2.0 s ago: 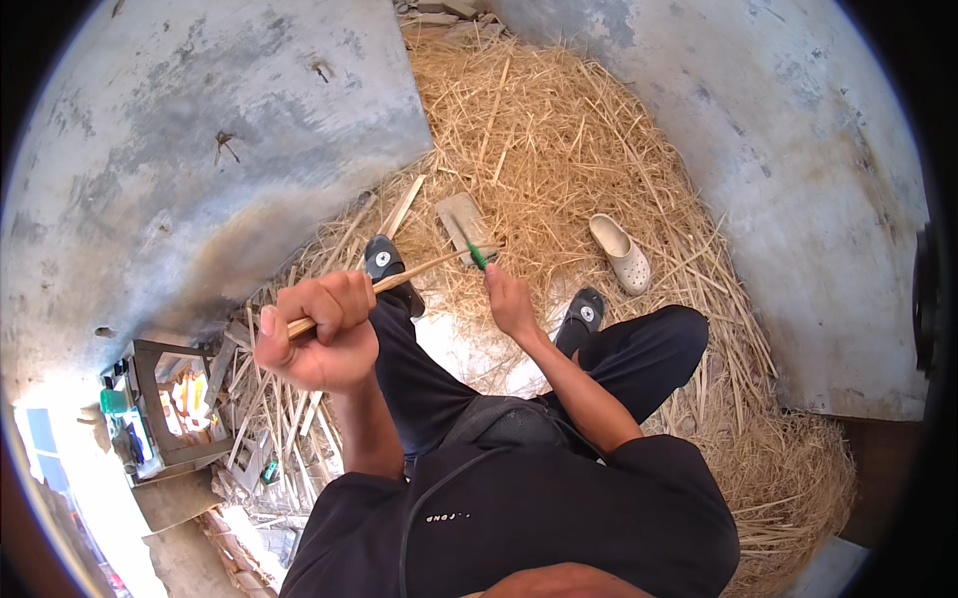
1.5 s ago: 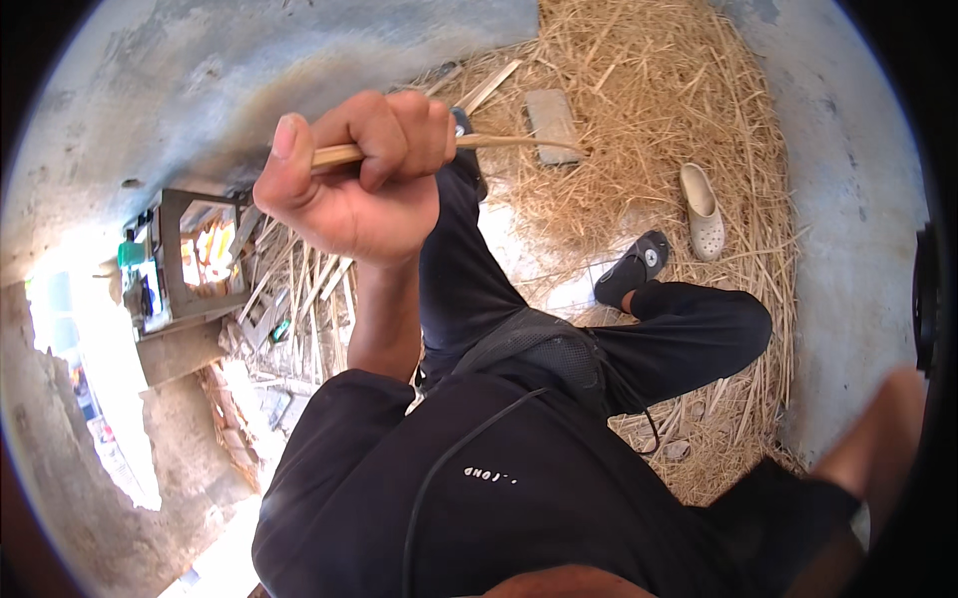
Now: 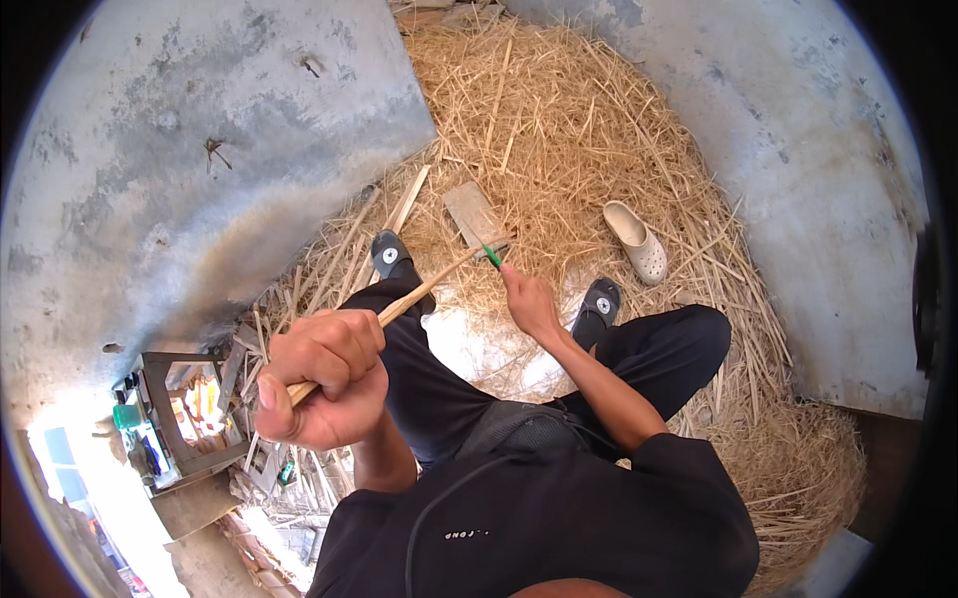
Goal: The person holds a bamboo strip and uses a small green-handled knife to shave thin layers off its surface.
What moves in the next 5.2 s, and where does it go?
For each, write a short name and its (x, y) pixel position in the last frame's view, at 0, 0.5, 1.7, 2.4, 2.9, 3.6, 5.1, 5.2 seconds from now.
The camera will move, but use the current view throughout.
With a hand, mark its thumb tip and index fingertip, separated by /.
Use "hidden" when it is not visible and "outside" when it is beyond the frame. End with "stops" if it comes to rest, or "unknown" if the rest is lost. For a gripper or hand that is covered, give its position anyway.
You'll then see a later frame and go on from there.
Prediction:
small green-handled knife: (491, 256) (484, 270) (475, 269) (504, 274) (481, 276) (504, 275) (487, 301) (491, 305)
left hand: (256, 384)/(336, 391) (260, 382)/(339, 389) (253, 371)/(335, 379) (252, 366)/(336, 373) (267, 381)/(354, 382) (200, 503)/(293, 470) (265, 516)/(307, 461) (261, 514)/(308, 459)
right hand: (507, 270)/(513, 298) (504, 282)/(509, 305) (498, 283)/(498, 298) (510, 296)/(509, 306) (505, 292)/(505, 309) (527, 284)/(530, 303) (520, 315)/(539, 333) (523, 316)/(543, 334)

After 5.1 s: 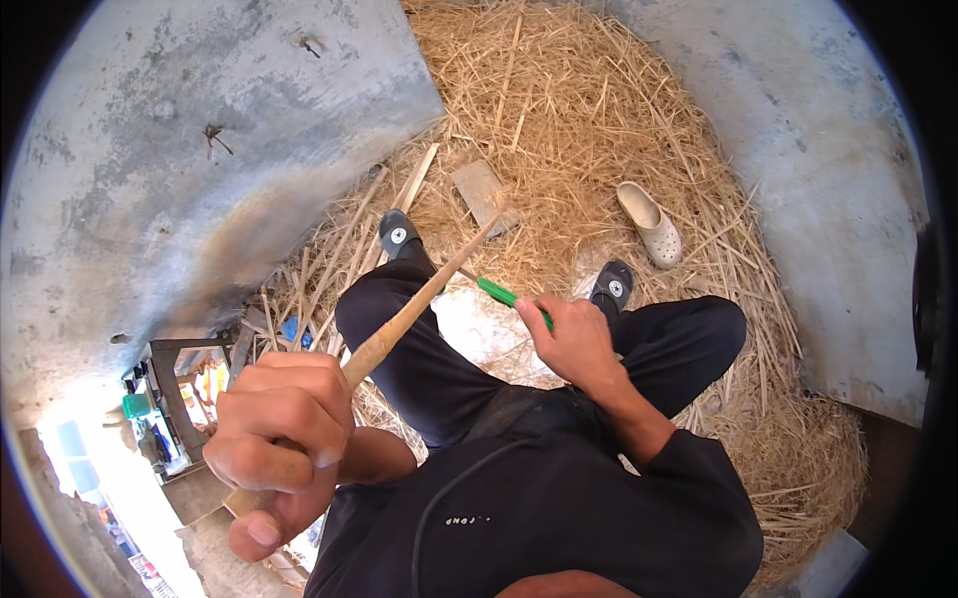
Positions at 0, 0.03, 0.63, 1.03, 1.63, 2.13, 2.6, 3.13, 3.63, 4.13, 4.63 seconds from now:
small green-handled knife: (493, 289) (497, 293) (503, 263) (484, 264) (495, 256) (484, 266) (512, 254) (515, 234) (500, 216) (526, 192) (502, 238)
tapered bamboo strip: (395, 329) (394, 326) (415, 331) (404, 331) (392, 327) (425, 327) (416, 334) (445, 327) (425, 327) (421, 315) (419, 320)
left hand: (256, 537)/(300, 474) (253, 535)/(301, 473) (238, 555)/(322, 479) (182, 502)/(291, 460) (162, 463)/(273, 439) (202, 520)/(313, 462) (222, 542)/(306, 473) (259, 563)/(341, 503) (231, 540)/(312, 485) (212, 526)/(293, 471) (210, 525)/(296, 484)
right hand: (526, 304)/(546, 322) (530, 305)/(551, 323) (525, 280)/(528, 298) (507, 280)/(512, 294) (511, 276)/(512, 292) (502, 284)/(502, 296) (526, 270)/(533, 280) (522, 249)/(534, 255) (503, 232)/(513, 237) (529, 213)/(516, 223) (513, 236)/(503, 251)

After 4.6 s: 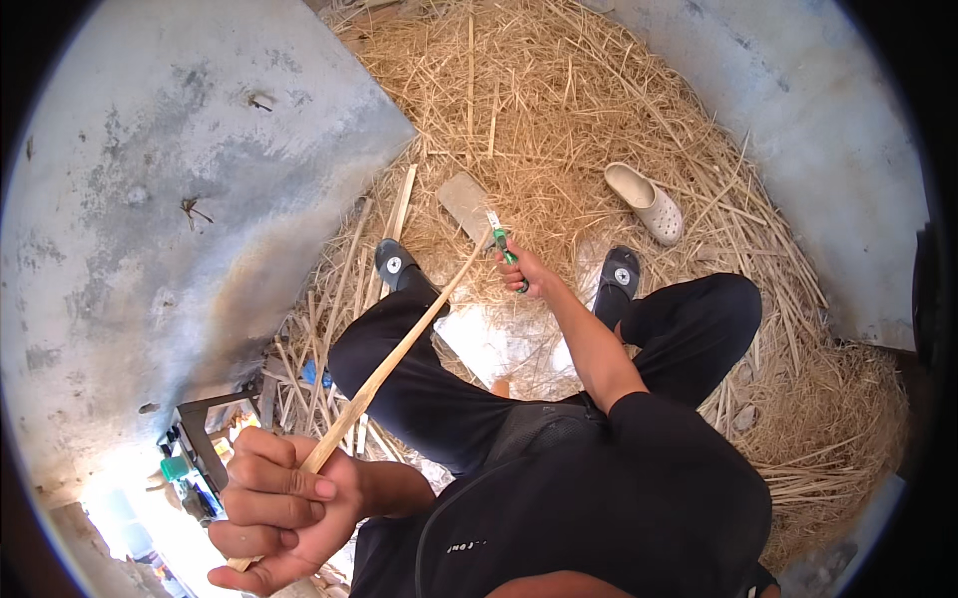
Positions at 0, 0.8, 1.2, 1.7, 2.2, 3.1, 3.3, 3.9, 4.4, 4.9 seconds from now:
small green-handled knife: (500, 239) (474, 273) (477, 281) (482, 277) (486, 274) (494, 237) (496, 228) (467, 290) (450, 342) (475, 318)
tapered bamboo strip: (383, 371) (372, 363) (395, 387) (381, 393) (373, 388) (364, 397) (355, 374) (373, 355) (386, 380) (399, 397)
left hand: (220, 577)/(290, 537) (211, 567)/(278, 528) outside/(329, 556) (220, 570)/(293, 536) (224, 572)/(287, 535) (223, 573)/(283, 529) (193, 547)/(252, 511) (194, 556)/(243, 507) (232, 596)/(296, 529) outside/(312, 528)
right hand: (510, 234)/(503, 252) (490, 284)/(503, 301) (491, 293)/(499, 306) (519, 277)/(530, 287) (497, 284)/(498, 289) (536, 269)/(540, 269) (506, 245)/(501, 251) (485, 307)/(494, 315) (478, 367)/(492, 368) (498, 339)/(508, 346)

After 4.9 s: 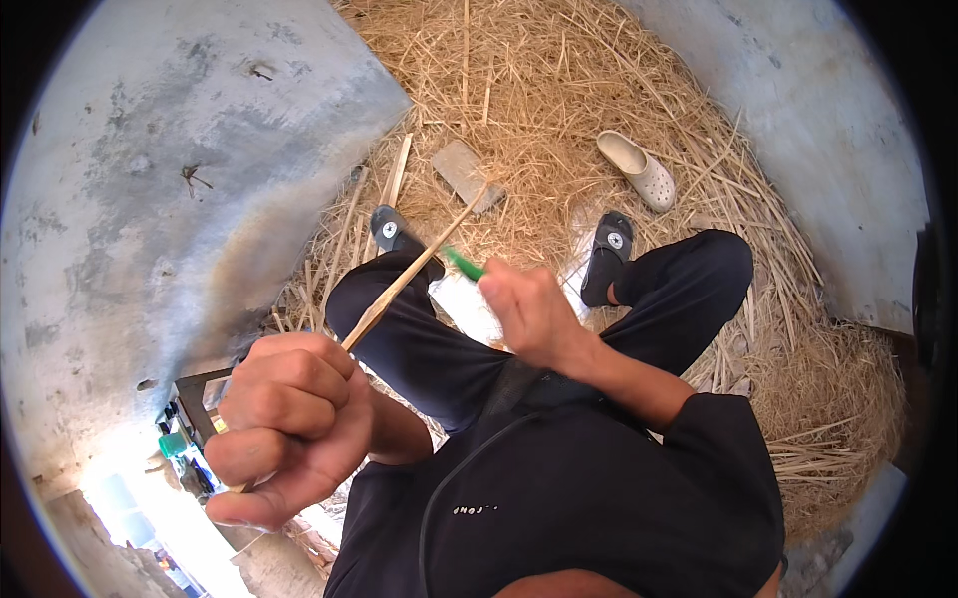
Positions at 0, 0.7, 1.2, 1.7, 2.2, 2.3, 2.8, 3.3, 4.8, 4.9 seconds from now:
small green-handled knife: (463, 265) (472, 241) (503, 223) (508, 245) (506, 203) (481, 218) (479, 224) (486, 234) (472, 200) (461, 215)
tapered bamboo strip: (383, 300) (359, 266) (373, 283) (369, 278) (325, 277) (336, 272) (364, 268) (390, 288) (352, 263) (352, 272)
left hand: (211, 518)/(290, 442) (160, 460)/(218, 408) (192, 499)/(259, 435) (179, 483)/(247, 430) (144, 430)/(205, 413) (165, 445)/(220, 419) (194, 484)/(275, 432) (270, 508)/(313, 453) (132, 480)/(208, 423) (144, 480)/(218, 421)
right hand: (485, 283)/(496, 294) (490, 258)/(495, 277) (517, 235)/(522, 258) (515, 243)/(530, 264) (532, 226)/(524, 239) (515, 237)/(506, 254) (498, 228)/(509, 257) (503, 238)/(511, 259) (494, 213)/(496, 242) (484, 225)/(485, 250)

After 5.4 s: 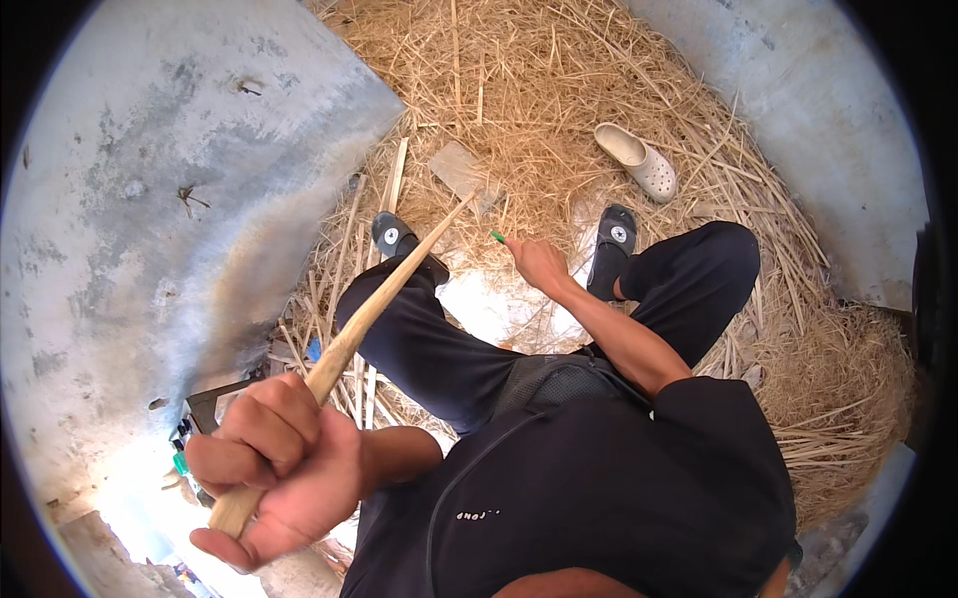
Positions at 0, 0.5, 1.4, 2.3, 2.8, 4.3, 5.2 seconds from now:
small green-handled knife: (497, 236) (516, 227) (489, 205) (513, 232) (501, 228) (487, 207) (523, 236)
tapered bamboo strip: (364, 317) (364, 312) (358, 315) (383, 334) (347, 312) (247, 272) (365, 194)
left hand: (197, 551)/(259, 479) (189, 548)/(248, 478) (190, 539)/(248, 473) (272, 580)/(337, 503) (166, 517)/(228, 463) (119, 488)/(130, 442) (408, 332)/(399, 335)
right hand: (507, 236)/(524, 258) (523, 232)/(534, 246) (503, 207)/(517, 231) (523, 238)/(534, 247) (507, 236)/(523, 246) (508, 217)/(521, 239) (536, 243)/(548, 260)

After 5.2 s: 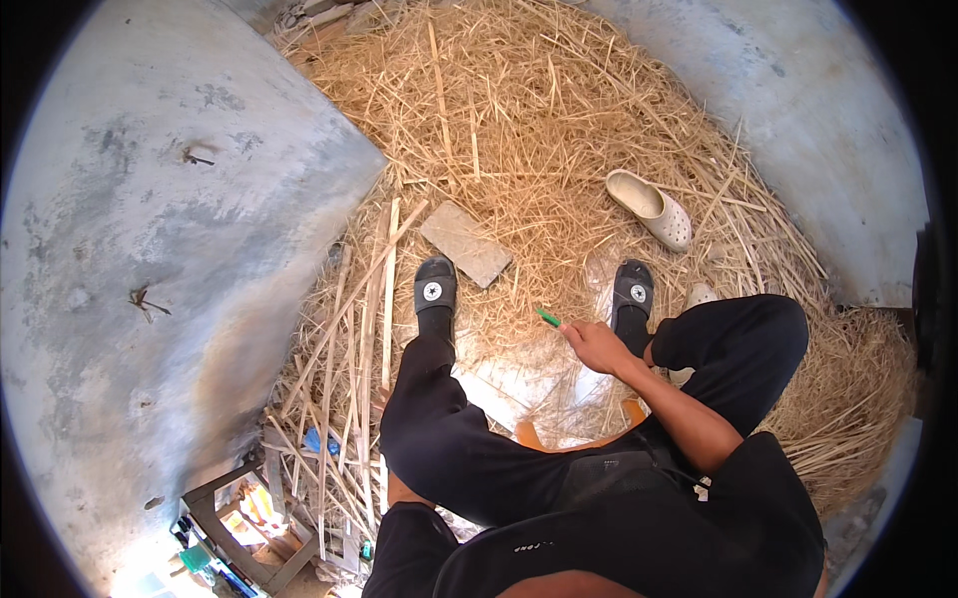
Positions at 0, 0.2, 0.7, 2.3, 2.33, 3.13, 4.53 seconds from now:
small green-handled knife: (548, 318) (536, 321) (519, 321) (554, 248) (560, 250) (494, 367) (500, 281)
long pale bamboo strip: (388, 321) (366, 356) (269, 484) (265, 476) (265, 474) (394, 501) (335, 510)
left hand: (415, 415)/(404, 418) (410, 417)/(396, 416) (245, 523)/(232, 519) unknown
right hand: (565, 328)/(576, 341) (556, 329)/(567, 342) (543, 334)/(552, 343) (576, 303)/(558, 305) (579, 300)/(561, 304) (527, 382)/(535, 386) (515, 298)/(522, 311)

